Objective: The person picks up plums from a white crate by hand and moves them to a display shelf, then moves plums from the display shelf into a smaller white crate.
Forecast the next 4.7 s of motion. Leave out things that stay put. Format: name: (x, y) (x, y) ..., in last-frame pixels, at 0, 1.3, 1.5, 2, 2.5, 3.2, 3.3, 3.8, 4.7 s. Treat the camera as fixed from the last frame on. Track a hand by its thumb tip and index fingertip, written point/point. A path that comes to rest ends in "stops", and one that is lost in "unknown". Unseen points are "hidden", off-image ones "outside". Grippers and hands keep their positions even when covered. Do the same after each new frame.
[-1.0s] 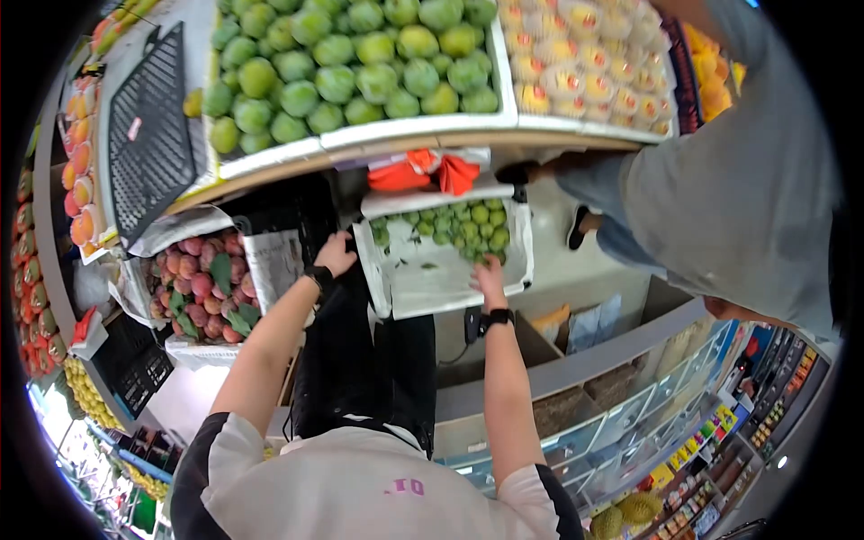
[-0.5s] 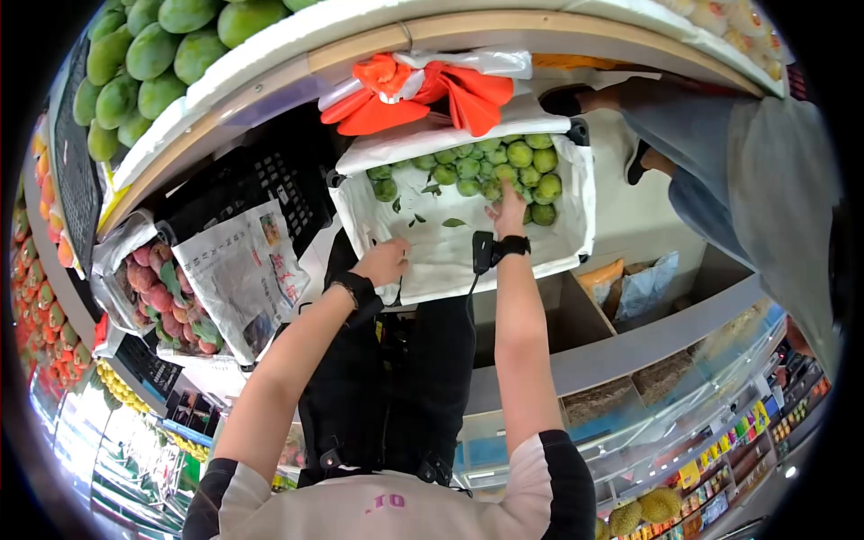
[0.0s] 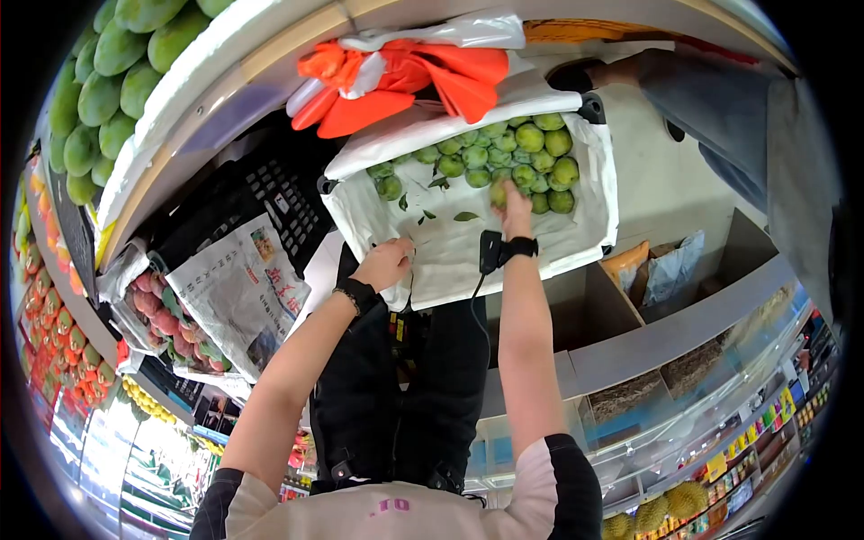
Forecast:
yellowish-green plum: (499, 194) (491, 216) (500, 237) (484, 271) (480, 275) (481, 272) (482, 274) (491, 273) (565, 485)
pale green plum: hidden (512, 196) (525, 217) (509, 251) (503, 257) (501, 252) (502, 254) (515, 258) (597, 477)
green plum: (389, 188) (389, 188) (389, 188) (381, 180) hidden hidden hidden (378, 178) (350, 428)
green plum: (381, 169) (381, 169) (381, 169) (381, 169) (378, 166) (379, 167) (377, 165) (373, 197) (364, 421)
left hand: (403, 259)/(409, 249) (415, 238)/(417, 226) (413, 214)/(414, 202) (397, 195)/(402, 183) (398, 204)/(408, 183) (397, 213)/(397, 188) (394, 213)/(394, 189) (399, 218)/(395, 194) (327, 440)/(372, 375)
right hand: (501, 180)/(505, 185) (523, 194)/(500, 195) (540, 220)/(513, 214) (523, 260)/(495, 247) (516, 265)/(489, 253) (514, 261)/(489, 248) (515, 263)/(490, 250) (531, 269)/(499, 251) (609, 478)/(585, 472)

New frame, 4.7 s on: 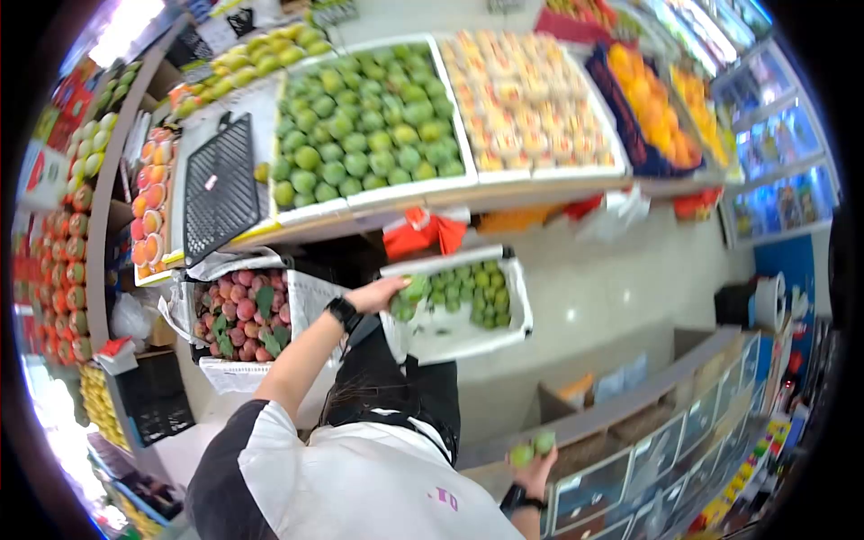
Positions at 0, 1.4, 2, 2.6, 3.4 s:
yellowish-green plum: (521, 456) (568, 407) (641, 308) (452, 119) (388, 81)
pale green plum: (544, 443) (580, 382) (675, 257) (449, 86) (395, 64)
green plum: (402, 308) (321, 388) (232, 399) (246, 123) hidden
green plum: (416, 288) (295, 375) (189, 383) (242, 97) (303, 57)
left hand: (407, 281)/(418, 283) (281, 370)/(304, 359) (163, 386)/(203, 346) (229, 90)/(247, 94) (308, 62)/(299, 55)
right hand: (555, 442)/(533, 440) (597, 378)/(570, 385) (720, 253)/(628, 247) (458, 72)/(444, 93) (399, 54)/(395, 69)

